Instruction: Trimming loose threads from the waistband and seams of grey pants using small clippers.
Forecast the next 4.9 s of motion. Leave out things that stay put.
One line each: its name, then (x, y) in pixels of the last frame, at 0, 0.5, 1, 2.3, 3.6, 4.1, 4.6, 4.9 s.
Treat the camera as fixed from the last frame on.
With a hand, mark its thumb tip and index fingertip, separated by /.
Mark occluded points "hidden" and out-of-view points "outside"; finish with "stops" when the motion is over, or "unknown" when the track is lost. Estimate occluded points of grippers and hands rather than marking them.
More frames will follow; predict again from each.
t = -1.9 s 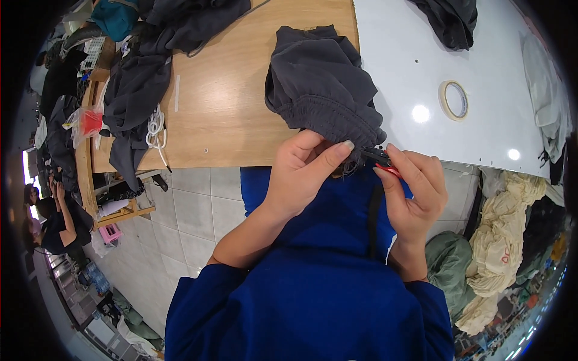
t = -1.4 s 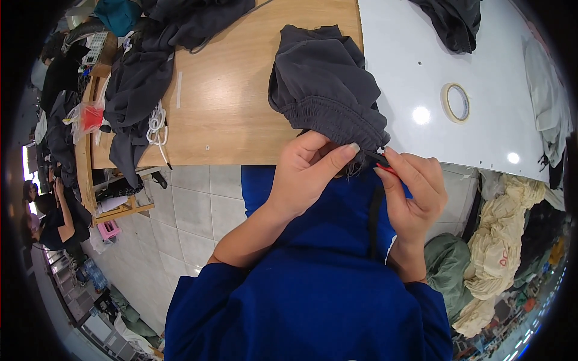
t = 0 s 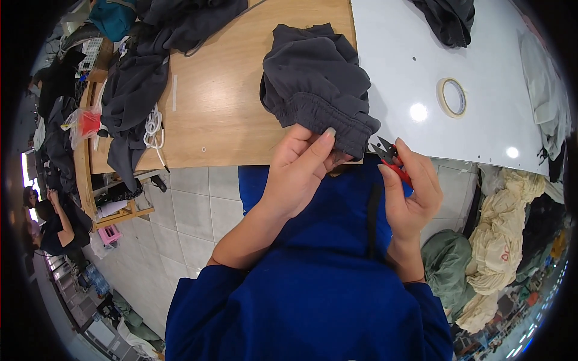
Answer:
red thread clippers: (391, 160) (388, 156) (388, 156) (386, 162) (367, 194) (386, 173) (385, 167) (384, 166)
left hand: (326, 133)/(341, 117) (331, 139)/(346, 119) (335, 139)/(348, 121) (333, 144)/(342, 120) (338, 141)/(344, 123) (337, 140)/(344, 120) (340, 140)/(346, 120) (342, 143)/(347, 125)
right hand: (381, 167)/(397, 143) (376, 163)/(395, 140) (380, 161)/(397, 142) (378, 168)/(393, 149) (363, 198)/(373, 174) (377, 180)/(391, 153) (379, 174)/(392, 151) (379, 173)/(391, 150)

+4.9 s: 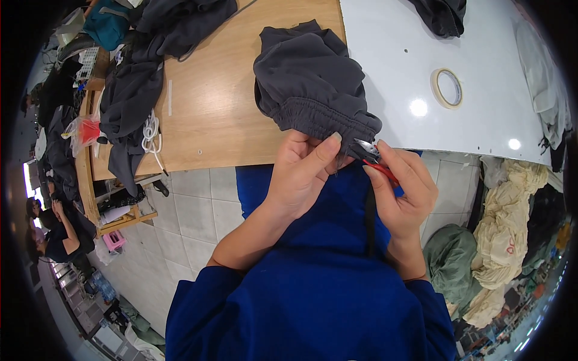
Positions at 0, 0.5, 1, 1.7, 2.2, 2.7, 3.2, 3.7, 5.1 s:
red thread clippers: (376, 160) (353, 220) (377, 161) (374, 160) (362, 190) (379, 193) (376, 160) (377, 159) (375, 194)
left hand: (330, 138)/(336, 120) (324, 133)/(329, 109) (323, 137)/(329, 119) (323, 136)/(330, 117) (329, 137)/(347, 133) (321, 129)/(332, 109) (329, 133)/(336, 118) (331, 138)/(337, 120) (326, 128)/(332, 114)
right hand: (371, 167)/(382, 143) (349, 213)/(357, 201) (374, 172)/(387, 149) (370, 171)/(381, 149) (356, 164)/(357, 149) (346, 212)/(366, 175) (368, 169)/(382, 141) (372, 170)/(384, 145) (341, 205)/(364, 166)

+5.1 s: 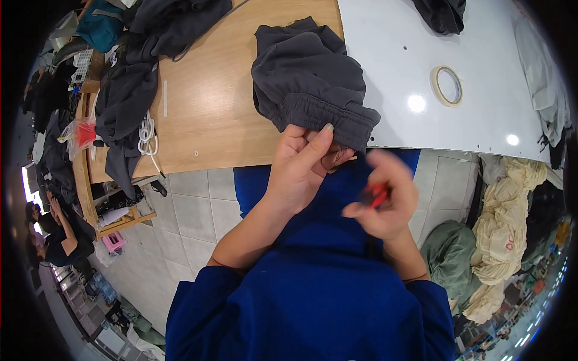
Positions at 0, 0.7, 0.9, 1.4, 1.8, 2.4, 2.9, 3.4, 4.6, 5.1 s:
grey pants: (312, 81) (312, 82) (313, 82) (313, 82) (312, 82) (311, 99) (304, 106) (305, 103) (305, 109) (295, 102)
red thread clippers: (375, 196) (372, 157) (370, 158) (370, 155) (377, 154) (404, 126) (381, 146) (427, 136) (396, 136) (403, 139)
left hand: (323, 128)/(329, 114) (326, 133)/(330, 117) (328, 133)/(333, 117) (329, 133)/(334, 116) (320, 127)/(334, 113) (319, 151)/(324, 142) (338, 155)/(348, 149) (344, 151)/(359, 140) (344, 141)/(346, 131) (327, 130)/(326, 120)
right hand: (340, 207)/(363, 167) (372, 167)/(379, 145) (369, 167)/(375, 145) (371, 165)/(377, 146) (360, 158)/(377, 119) (375, 130)/(368, 131) (356, 138)/(355, 130) (404, 122)/(388, 131) (367, 132)/(370, 136) (403, 142)/(403, 124)

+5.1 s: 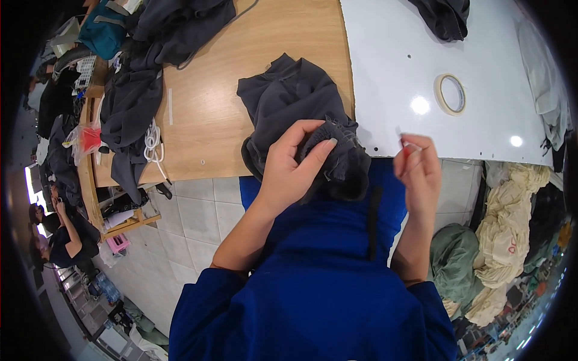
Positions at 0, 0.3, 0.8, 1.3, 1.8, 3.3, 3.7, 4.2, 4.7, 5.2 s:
red thread clippers: (406, 150) (379, 171) (380, 172) (380, 174) (378, 174) (378, 180) (373, 184) (373, 187) (373, 186) (433, 178)
left hand: (330, 143)/(330, 132) (329, 145)/(332, 120) (336, 149)/(339, 123) (336, 149)/(341, 126) (339, 152)/(344, 128) (329, 161)/(328, 148) (330, 165)/(330, 153) (331, 166)/(330, 154) (332, 166)/(332, 154) (334, 163)/(334, 152)
right hand: (405, 153)/(405, 135) (367, 177)/(375, 159) (362, 174)/(373, 159) (365, 175)/(374, 160) (359, 174)/(373, 159) (373, 189)/(376, 164) (368, 194)/(372, 168) (369, 199)/(373, 172) (369, 198)/(372, 173) (444, 195)/(424, 162)

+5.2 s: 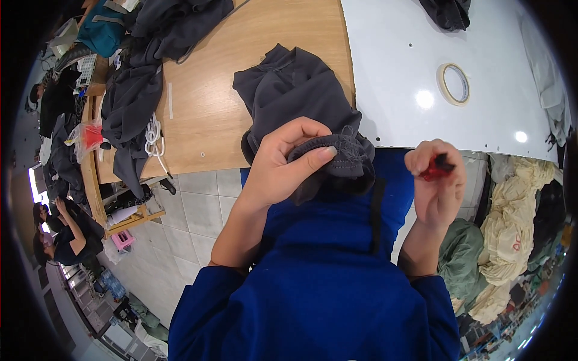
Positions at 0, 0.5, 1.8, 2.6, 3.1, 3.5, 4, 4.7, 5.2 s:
grey pants: (301, 108) (302, 108) (301, 110) (302, 109) (302, 110) (307, 115) (302, 116) (293, 115) (292, 117)
red thread clippers: (437, 168) (387, 178) (381, 175) (384, 176) (403, 180) (397, 108) (366, 156) (363, 198) (355, 196)
left hand: (333, 152)/(333, 140) (326, 150)/(327, 138) (328, 156)/(330, 143) (334, 155)/(335, 144) (334, 156)/(334, 145) (336, 162)/(338, 152) (333, 173)/(334, 161) (324, 152)/(338, 140) (323, 158)/(338, 139)
right hand: (448, 186)/(427, 151) (367, 188)/(379, 156) (370, 181)/(380, 158) (370, 182)/(382, 154) (368, 194)/(383, 154) (371, 115)/(375, 106) (344, 150)/(343, 142) (360, 207)/(359, 183) (355, 207)/(358, 188)

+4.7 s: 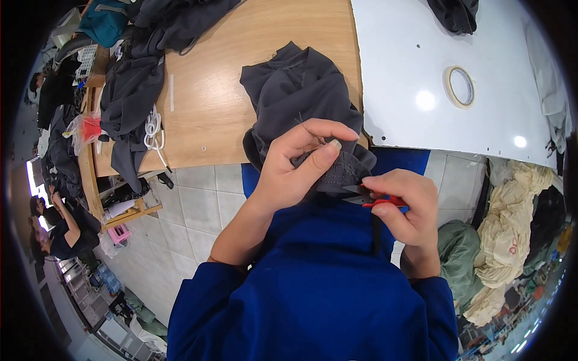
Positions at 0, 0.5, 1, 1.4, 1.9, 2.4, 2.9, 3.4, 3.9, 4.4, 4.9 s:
grey pants: (303, 109) (303, 111) (301, 110) (301, 109) (302, 112) (303, 112) (303, 112) (310, 125) (306, 119) (304, 113) (302, 115)
red thread clippers: (372, 197) (363, 195) (360, 195) (361, 192) (361, 195) (362, 197) (369, 197) (403, 130) (369, 169) (364, 200) (356, 189)
left hand: (335, 149)/(349, 137) (334, 155)/(349, 136) (335, 155)/(351, 134) (333, 154)/(349, 134) (342, 160)/(355, 139) (345, 163)/(358, 144) (338, 159)/(357, 141) (287, 140)/(358, 124) (307, 117)/(364, 125) (319, 129)/(338, 99) (327, 130)/(340, 100)
right hand: (368, 206)/(369, 182) (363, 206)/(367, 187) (360, 209)/(364, 187) (359, 205)/(364, 186) (362, 208)/(366, 188) (365, 211)/(366, 191) (365, 208)/(367, 184) (378, 129)/(375, 123) (350, 151)/(354, 149) (356, 212)/(360, 181) (351, 198)/(358, 177)

